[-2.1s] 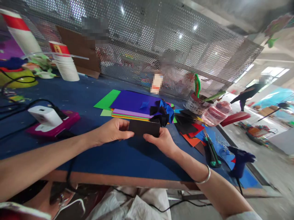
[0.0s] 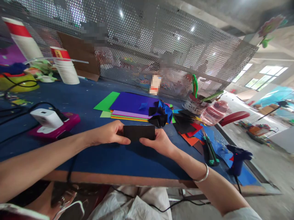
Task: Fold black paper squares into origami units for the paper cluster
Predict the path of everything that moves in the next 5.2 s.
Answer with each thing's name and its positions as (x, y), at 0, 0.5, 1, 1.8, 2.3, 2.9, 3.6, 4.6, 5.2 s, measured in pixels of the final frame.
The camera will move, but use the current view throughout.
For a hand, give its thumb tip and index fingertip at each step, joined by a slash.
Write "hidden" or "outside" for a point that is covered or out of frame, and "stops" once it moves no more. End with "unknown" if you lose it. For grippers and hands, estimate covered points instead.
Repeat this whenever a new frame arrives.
folded black paper: (139, 133) (146, 140) (148, 140) (147, 140) (148, 140) (146, 141) (146, 140) (140, 144) (146, 138)
left hand: (131, 143)/(123, 144) (136, 154)/(146, 153) (137, 154)/(146, 155) (136, 153)/(147, 154) (137, 153)/(148, 154) (137, 153)/(147, 154) (140, 152)/(148, 153) (126, 162)/(138, 162) (145, 153)/(149, 152)
right hand: (136, 142)/(141, 139) (147, 150)/(152, 147) (148, 149)/(153, 132) (148, 149)/(153, 134) (156, 144)/(157, 133) (147, 141)/(150, 141) (146, 146)/(149, 145) stops

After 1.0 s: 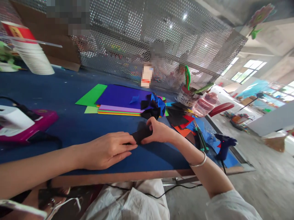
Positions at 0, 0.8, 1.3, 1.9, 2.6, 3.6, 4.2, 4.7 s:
folded black paper: (140, 135) (139, 135) (140, 135) (138, 136) (138, 135) (132, 140) (139, 133) (136, 138)
left hand: (129, 151)/(139, 150) (128, 150)/(140, 149) (129, 150)/(141, 149) (129, 149)/(140, 149) (132, 148)/(141, 149) (118, 160)/(130, 158) (138, 148)/(142, 147) (130, 153)/(137, 154)
right hand: (141, 144)/(146, 127) (141, 143)/(146, 128) (149, 139)/(150, 128) (139, 136)/(143, 135) (139, 141)/(142, 140) stops

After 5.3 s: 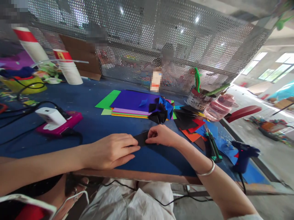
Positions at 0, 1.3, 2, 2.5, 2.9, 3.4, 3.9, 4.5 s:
folded black paper: (142, 139) (139, 140) (134, 139) (139, 131) (137, 126) (137, 125) (138, 130) (139, 135)
left hand: (133, 153)/(141, 151) (138, 125)/(137, 129) (144, 129)/(147, 130) (139, 134)/(147, 123) (135, 131)/(140, 122) (138, 129)/(138, 124) (136, 130)/(139, 110) (129, 139)/(135, 147)
right hand: (145, 143)/(149, 141) (139, 140)/(141, 133) (142, 133)/(139, 137) (133, 142)/(140, 120) (144, 138)/(137, 129) (147, 133)/(138, 135) (147, 136)/(140, 141) (151, 143)/(142, 147)

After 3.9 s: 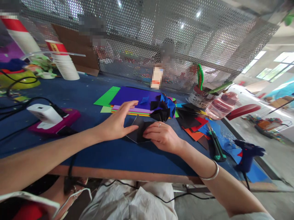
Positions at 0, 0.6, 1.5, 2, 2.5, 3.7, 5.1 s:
folded black paper: (140, 129) (141, 135) (142, 136) (142, 137) (141, 136) (143, 139) (140, 138)
left hand: (138, 129)/(141, 108) (131, 138)/(138, 147) (139, 140)/(143, 142) (138, 143)/(139, 146) (139, 142)/(142, 145) (140, 143)/(138, 148) (139, 163)/(144, 152)
right hand: (149, 135)/(142, 140) (154, 142)/(145, 147) (143, 143)/(143, 144) (142, 150)/(143, 150) (144, 155)/(141, 155) (141, 149)/(148, 147) (141, 150)/(148, 145)

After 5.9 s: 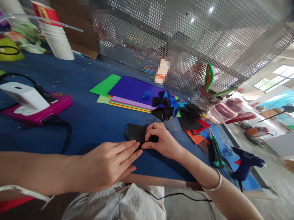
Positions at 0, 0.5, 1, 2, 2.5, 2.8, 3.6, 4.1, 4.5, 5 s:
left hand: (135, 166)/(142, 153) (133, 165)/(142, 154) (134, 166)/(142, 155) (138, 166)/(145, 154) (135, 166)/(143, 155) (133, 167)/(143, 155) (136, 145)/(136, 143) (134, 144)/(136, 146) (134, 143)/(137, 145) (136, 143)/(136, 128)
right hand: (138, 147)/(146, 144) (136, 144)/(145, 144) (137, 144)/(145, 143) (136, 145)/(146, 140) (145, 142)/(149, 135) (148, 140)/(145, 141) (152, 148)/(141, 158) (149, 152)/(139, 162) (149, 153)/(136, 157) (148, 156)/(136, 160)

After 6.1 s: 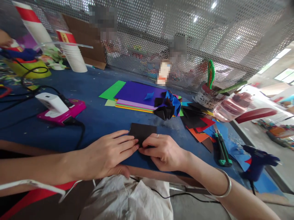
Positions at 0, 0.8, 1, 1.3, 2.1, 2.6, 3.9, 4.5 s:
folded black paper: (142, 134) (144, 132) (146, 134) (145, 131) (157, 112) (155, 116) (152, 111) (152, 118)
left hand: (130, 173)/(139, 149) (140, 135)/(142, 126) (139, 143)/(148, 121) (140, 143)/(143, 125) (158, 122)/(152, 128) (160, 128)/(150, 135) (154, 120)/(143, 121) (148, 120)/(147, 120)
right hand: (147, 151)/(139, 156) (150, 147)/(140, 151) (157, 129)/(152, 128) (147, 133)/(151, 122) (154, 122)/(159, 124) (151, 127)/(155, 132) (164, 124)/(158, 116) (160, 128)/(150, 127)

